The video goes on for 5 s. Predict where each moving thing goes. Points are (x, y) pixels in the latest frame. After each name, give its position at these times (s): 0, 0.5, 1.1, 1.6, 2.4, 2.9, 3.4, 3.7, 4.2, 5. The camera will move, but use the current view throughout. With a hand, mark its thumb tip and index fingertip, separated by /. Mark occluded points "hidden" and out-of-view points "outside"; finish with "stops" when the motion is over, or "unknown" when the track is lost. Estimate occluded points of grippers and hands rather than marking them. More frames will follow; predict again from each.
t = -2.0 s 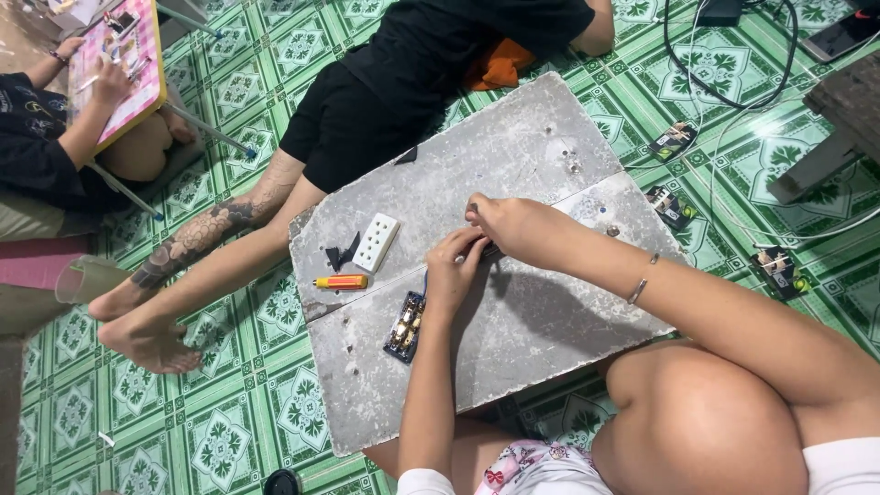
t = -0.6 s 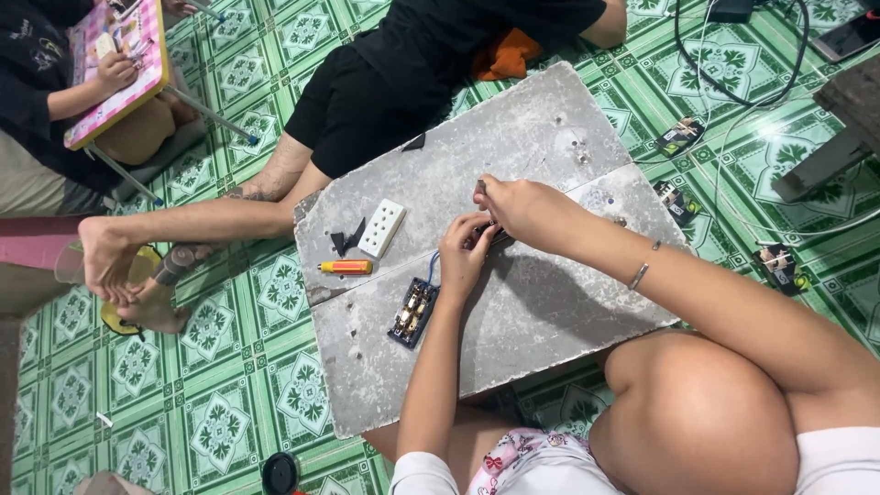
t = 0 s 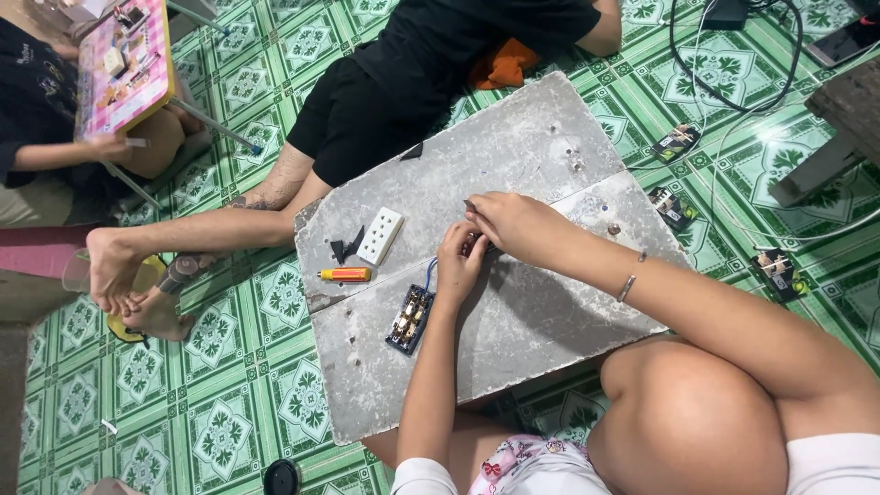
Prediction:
thin dark metal tool: (472, 209) (482, 199) (486, 204) (477, 206) (474, 204) (473, 207) (480, 201) (482, 194) (477, 204) (513, 188)
right hand: (474, 215)/(477, 214) (486, 209)/(491, 212) (486, 212)/(493, 219) (481, 216)/(485, 217) (479, 218)/(481, 214) (477, 221)/(482, 219) (479, 217)/(485, 216) (466, 199)/(465, 190) (473, 194)/(478, 216) (486, 213)/(483, 207)

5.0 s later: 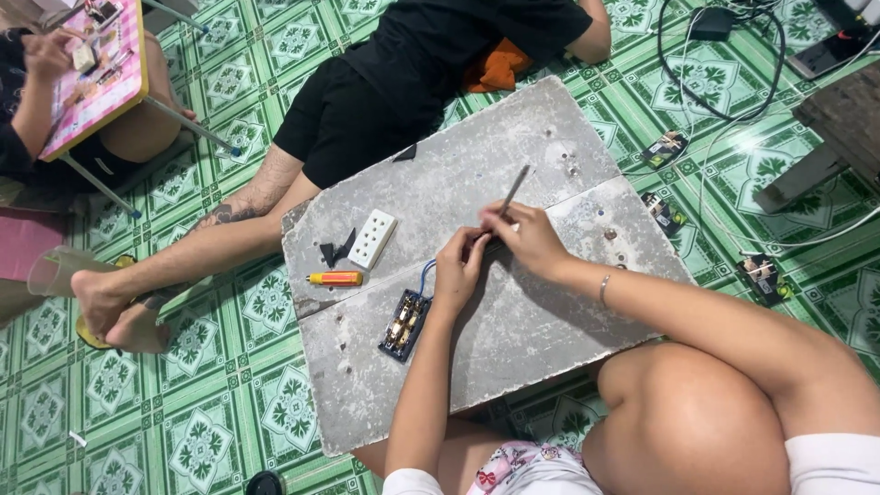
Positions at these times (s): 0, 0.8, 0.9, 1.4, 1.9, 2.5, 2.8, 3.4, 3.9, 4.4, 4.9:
thin dark metal tool: (512, 194) (485, 208) (487, 207) (483, 211) (475, 207) (469, 210) (473, 211) (438, 226) (414, 251) (457, 213) (471, 208)
small black electrical component with blue wires: (485, 241) (492, 241) (491, 242) (492, 243) (483, 243) (479, 242) (477, 243) (493, 239) (505, 237) (490, 258) (493, 253)
left hand: (487, 238)/(486, 236) (484, 241)/(483, 237) (483, 241)/(483, 236) (483, 240)/(483, 237) (495, 252)/(484, 234) (488, 252)/(477, 231) (485, 250)/(480, 231) (479, 247)/(477, 255) (478, 249)/(478, 248) (481, 244)/(485, 240) (482, 243)/(487, 237)
right hand: (484, 219)/(481, 213) (479, 208)/(488, 210) (477, 210)/(488, 215) (474, 214)/(482, 215) (467, 209)/(481, 218) (463, 211)/(477, 219) (467, 210)/(480, 220) (439, 229)/(448, 228) (425, 251)/(432, 245) (454, 215)/(466, 219) (465, 208)/(484, 222)

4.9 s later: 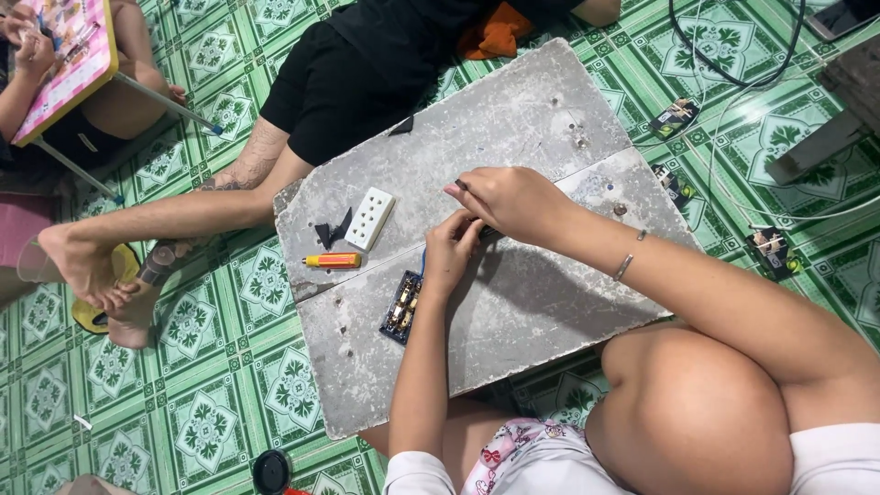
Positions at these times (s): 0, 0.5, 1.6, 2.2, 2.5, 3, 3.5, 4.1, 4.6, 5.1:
left hand: (477, 222)/(482, 216) (476, 224)/(481, 217) (478, 223)/(481, 215) (494, 229)/(488, 221) (500, 234)/(481, 206) (496, 230)/(479, 206) (484, 221)/(480, 210) stops

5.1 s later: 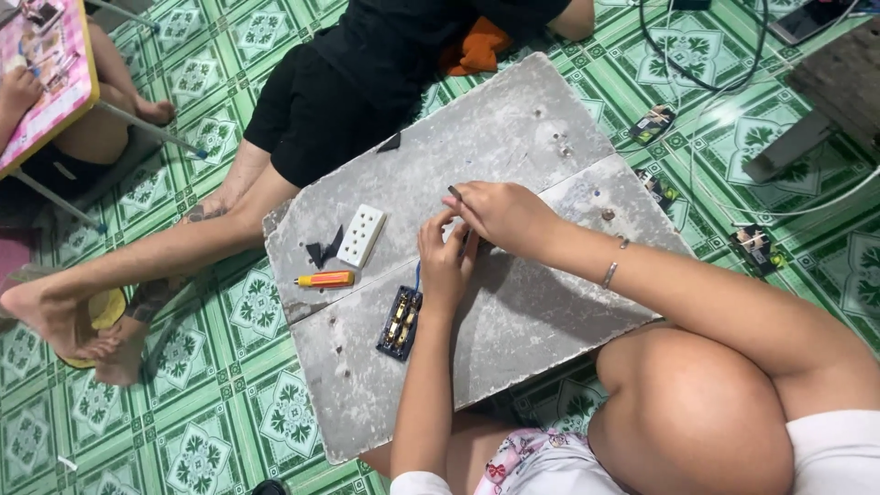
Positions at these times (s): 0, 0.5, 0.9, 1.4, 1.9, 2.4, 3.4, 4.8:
thin dark metal tool: (457, 195) (460, 197) (466, 190) (453, 206) (436, 224) (424, 220) (473, 198) (472, 196)
left hand: (476, 229)/(472, 225) (479, 230)/(473, 225) (481, 229)/(470, 220) (478, 233)/(470, 221) (474, 246)/(473, 243) (472, 247)/(471, 248) (477, 232)/(477, 224) (484, 234)/(479, 220)
right hand: (455, 203)/(459, 200) (456, 206)/(460, 199) (457, 198)/(472, 209) (459, 215)/(466, 216) (450, 229)/(451, 224) (441, 227)/(443, 221) (471, 207)/(480, 212) (474, 210)/(482, 213)

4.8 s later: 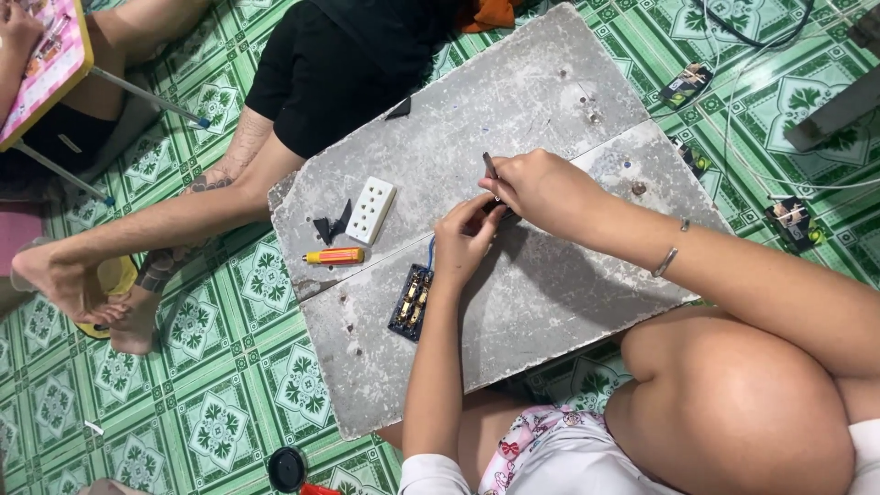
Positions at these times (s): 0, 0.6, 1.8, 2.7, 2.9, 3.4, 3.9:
thin dark metal tool: (491, 169) (483, 166) (503, 154) (503, 156) (499, 159) (508, 177) (508, 178)
small black electrical component with blue wires: (499, 208) (502, 207) (516, 199) (515, 207) stops
right hand: (492, 184)/(501, 188) (476, 179)/(473, 161) (500, 156)/(504, 162) (498, 157)/(517, 178) (494, 161)/(514, 181) (510, 180)/(519, 186) (507, 181)/(514, 187)

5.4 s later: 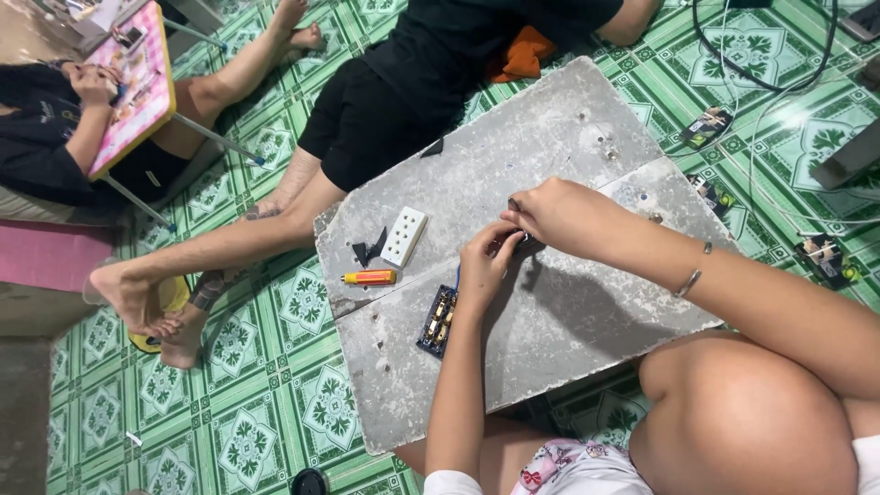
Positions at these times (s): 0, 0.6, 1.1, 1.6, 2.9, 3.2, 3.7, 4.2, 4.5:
thin dark metal tool: (514, 208) (512, 204) (506, 207) (490, 222) (494, 212) (495, 208) (446, 240) (486, 187) (511, 184)
small black electrical component with blue wires: (527, 239) (526, 243) (513, 241) (509, 247) (504, 245) (508, 241) (532, 235) (514, 247) (525, 243)
right hand: (515, 215)/(522, 217) (515, 215)/(519, 215) (509, 218)/(517, 216) (508, 231)/(509, 226) (502, 220)/(506, 216) (507, 221)/(509, 216) (477, 235)/(477, 240) (499, 208)/(504, 201) (510, 191)/(517, 198)

